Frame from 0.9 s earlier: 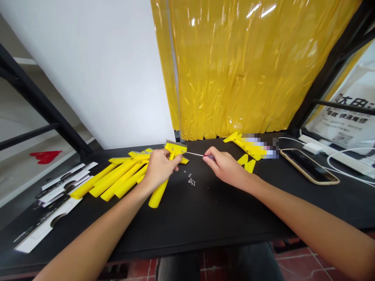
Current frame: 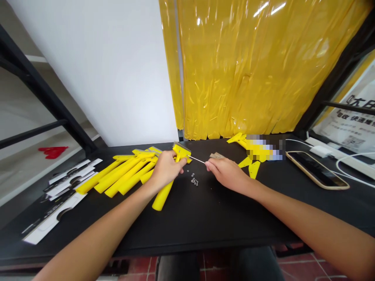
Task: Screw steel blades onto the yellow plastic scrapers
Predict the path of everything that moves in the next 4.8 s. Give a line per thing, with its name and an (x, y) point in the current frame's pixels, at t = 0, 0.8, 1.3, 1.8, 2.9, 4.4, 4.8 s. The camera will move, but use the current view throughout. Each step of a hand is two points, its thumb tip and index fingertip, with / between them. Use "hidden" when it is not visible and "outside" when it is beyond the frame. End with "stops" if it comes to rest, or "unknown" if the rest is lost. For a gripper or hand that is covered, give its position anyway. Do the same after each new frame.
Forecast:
small screwdriver: (204, 162) (205, 160) (203, 161) (206, 160) (202, 162) hidden (209, 144)
yellow plastic scraper: (170, 178) (169, 179) (169, 181) (170, 177) (173, 185) (162, 167) (158, 168)
yellow plastic scraper: (247, 147) (247, 147) (247, 147) (247, 147) (247, 147) (246, 146) (209, 154)
left hand: (186, 159)/(181, 165) (188, 159)/(183, 164) (189, 160)/(182, 166) (190, 158)/(186, 164) (192, 163)/(187, 172) (171, 160)/(169, 151) (189, 147)/(190, 156)
right hand: (207, 163)/(210, 170) (208, 162)/(208, 166) (205, 164)/(203, 166) (204, 162)/(203, 164) (207, 166)/(205, 168) (241, 148)/(247, 147) (209, 153)/(209, 158)

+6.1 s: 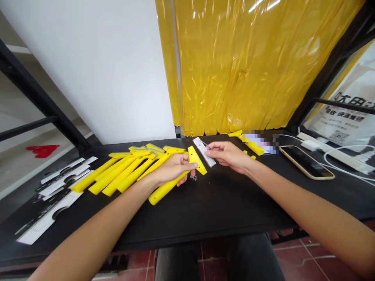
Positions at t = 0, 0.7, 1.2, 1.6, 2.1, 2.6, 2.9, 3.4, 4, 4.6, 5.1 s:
small screwdriver: (207, 145) (203, 157) (204, 159) (203, 161) (204, 161) (203, 164) (202, 160) (203, 160) (204, 162) (204, 160) (239, 147)
yellow plastic scraper: (175, 177) (173, 179) (174, 181) (171, 180) stops
steel scraper blade: (204, 152) (199, 160) (199, 162) (199, 164) (201, 166) (201, 168) (199, 164) (200, 164) (199, 166) (198, 163) (193, 159)
left hand: (200, 165)/(196, 169) (202, 166)/(193, 171) (202, 167)/(192, 175) (203, 170)/(193, 176) (202, 173)/(195, 177) (202, 171)/(194, 178) (201, 167)/(193, 175) (202, 169)/(194, 175) (203, 169)/(193, 176) (201, 172)/(191, 176) (196, 165)/(185, 174)
right hand: (205, 154)/(206, 154) (198, 160)/(206, 164) (199, 166)/(203, 165) (199, 168)/(203, 166) (200, 171)/(205, 170) (201, 173)/(203, 170) (199, 168)/(200, 166) (200, 169)/(201, 167) (199, 171)/(201, 168) (197, 165)/(205, 171) (245, 160)/(239, 153)

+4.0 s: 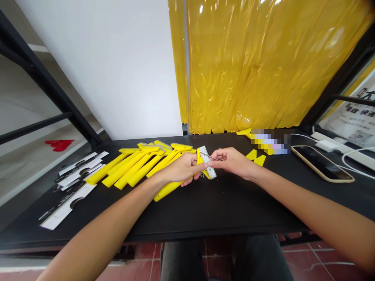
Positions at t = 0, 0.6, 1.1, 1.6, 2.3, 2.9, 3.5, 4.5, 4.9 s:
small screwdriver: (213, 158) (213, 157) (248, 145) (235, 139) (215, 150) (213, 150) (212, 159) (214, 144) (214, 148)
yellow plastic scraper: (179, 176) (179, 175) (177, 174) (177, 174) (178, 177) (179, 177) (180, 177) (177, 170) (179, 166)
steel scraper blade: (207, 162) (206, 160) (201, 155) (202, 155) (202, 158) (203, 160) (208, 159) (202, 150) (190, 142)
yellow plastic clamp plate: (251, 155) (251, 155) (250, 155) (225, 144) (209, 161) (209, 160) (207, 164) (200, 153) (189, 145)
left hand: (212, 166)/(201, 173) (210, 168)/(200, 173) (205, 162)/(194, 170) (206, 163)/(196, 169) (207, 169)/(199, 174) (207, 168)/(200, 172) (202, 165)/(201, 172) (204, 158)/(196, 166) (194, 147)/(191, 153)
right hand: (207, 167)/(210, 164) (206, 161)/(214, 168) (254, 158)/(247, 151) (225, 145)/(229, 150) (208, 162)/(211, 160) (207, 161)/(205, 152) (204, 165)/(203, 159) (217, 142)/(211, 151) (212, 152)/(219, 159)

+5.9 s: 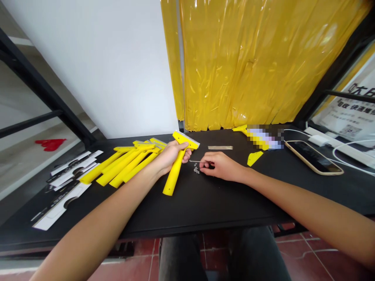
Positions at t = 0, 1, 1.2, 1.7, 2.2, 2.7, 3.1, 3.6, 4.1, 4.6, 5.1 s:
small screwdriver: (204, 162) (209, 151) (208, 153) (205, 154) (207, 155) (207, 151) (209, 146) (209, 143) (204, 167) (205, 158) (210, 151)
yellow plastic scraper: (177, 164) (179, 170) (181, 170) (180, 171) (180, 172) (179, 172) (184, 165) (178, 166) (170, 158) (177, 160) (186, 172)
steel scraper blade: (187, 138) (195, 140) (196, 141) (197, 143) (199, 145) (203, 149) (207, 147) (202, 149) (186, 133) (196, 140) (205, 148)
yellow plastic clamp plate: (185, 141) (192, 145) (194, 146) (194, 147) (196, 148) (199, 154) (203, 149) (196, 148) (184, 137) (194, 144) (208, 158)
left hand: (190, 144)/(188, 150) (198, 150)/(194, 156) (201, 151)/(197, 160) (201, 154)/(197, 163) (202, 154)/(199, 164) (202, 157)/(199, 154) (201, 165)/(209, 158) (196, 159)/(200, 157) (185, 137)/(178, 139) (194, 145)/(188, 145) (207, 157)/(200, 156)
right hand: (202, 170)/(202, 169) (207, 153)/(203, 153) (206, 154)/(202, 154) (203, 156)/(202, 160) (204, 156)/(202, 159) (202, 160)/(204, 159) (204, 154)/(211, 155) (206, 145)/(209, 154) (201, 173)/(202, 169) (201, 161)/(201, 161) (206, 153)/(203, 154)

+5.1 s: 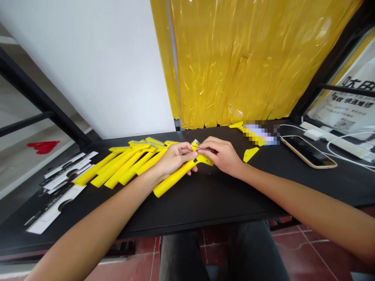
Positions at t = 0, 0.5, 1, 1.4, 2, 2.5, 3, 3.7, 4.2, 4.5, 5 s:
small screwdriver: (205, 149) (208, 148) (203, 146) (212, 128) (216, 134) (214, 140) (205, 145) (205, 140) (204, 141) stops
yellow plastic scraper: (180, 171) (180, 173) (180, 174) (180, 172) (181, 170) (180, 170) (179, 169) (172, 162) (170, 162) (170, 164) (171, 165)
steel scraper blade: (200, 147) (202, 148) (204, 149) (205, 150) (202, 149) (201, 147) (198, 146) (186, 133) (184, 134) (183, 135) (187, 138)
yellow plastic clamp plate: (203, 157) (203, 158) (204, 160) (203, 155) (199, 153) (200, 152) (196, 150) (183, 137) (181, 138) (181, 139) (185, 142)
left hand: (201, 155)/(195, 155) (202, 156)/(195, 157) (203, 157)/(196, 158) (201, 153)/(194, 156) (200, 152)/(192, 152) (198, 151)/(191, 153) (197, 149)/(189, 151) (187, 139)/(179, 143) (185, 140)/(179, 144) (186, 141)/(180, 144) (187, 144)/(182, 146)
right hand: (200, 151)/(197, 153) (199, 153)/(198, 153) (197, 154)/(201, 151) (208, 137)/(203, 131) (215, 130)/(217, 135) (214, 135)/(215, 141) (206, 150)/(206, 148) (206, 141)/(208, 141) (205, 142)/(209, 148) (203, 145)/(208, 146) (205, 144)/(209, 150)

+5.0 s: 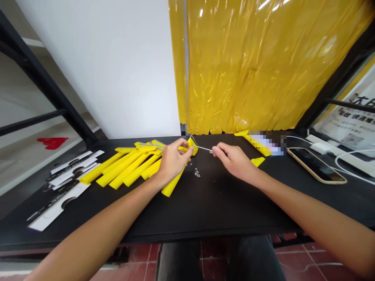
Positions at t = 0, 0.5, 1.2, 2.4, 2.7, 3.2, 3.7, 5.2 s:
yellow plastic scraper: (178, 169) (177, 168) (177, 168) (177, 168) (176, 168) (177, 167) (177, 167) (158, 158)
steel scraper blade: (195, 142) (196, 141) (196, 141) (194, 140) (194, 139) (194, 139) (193, 137) (174, 144)
yellow plastic clamp plate: (192, 146) (193, 145) (193, 145) (192, 143) (192, 143) (192, 143) (192, 142) (174, 148)
left hand: (194, 148)/(189, 150) (195, 149)/(190, 151) (195, 149)/(191, 150) (193, 147)/(189, 149) (194, 147)/(191, 147) (194, 147)/(192, 148) (193, 147)/(191, 148) (177, 146)/(171, 141)
right hand: (213, 149)/(216, 156) (214, 148)/(215, 158) (212, 152)/(212, 154) (213, 150)/(212, 152) (213, 150)/(213, 148) (214, 148)/(215, 156) (212, 150)/(215, 160) (250, 145)/(260, 142)

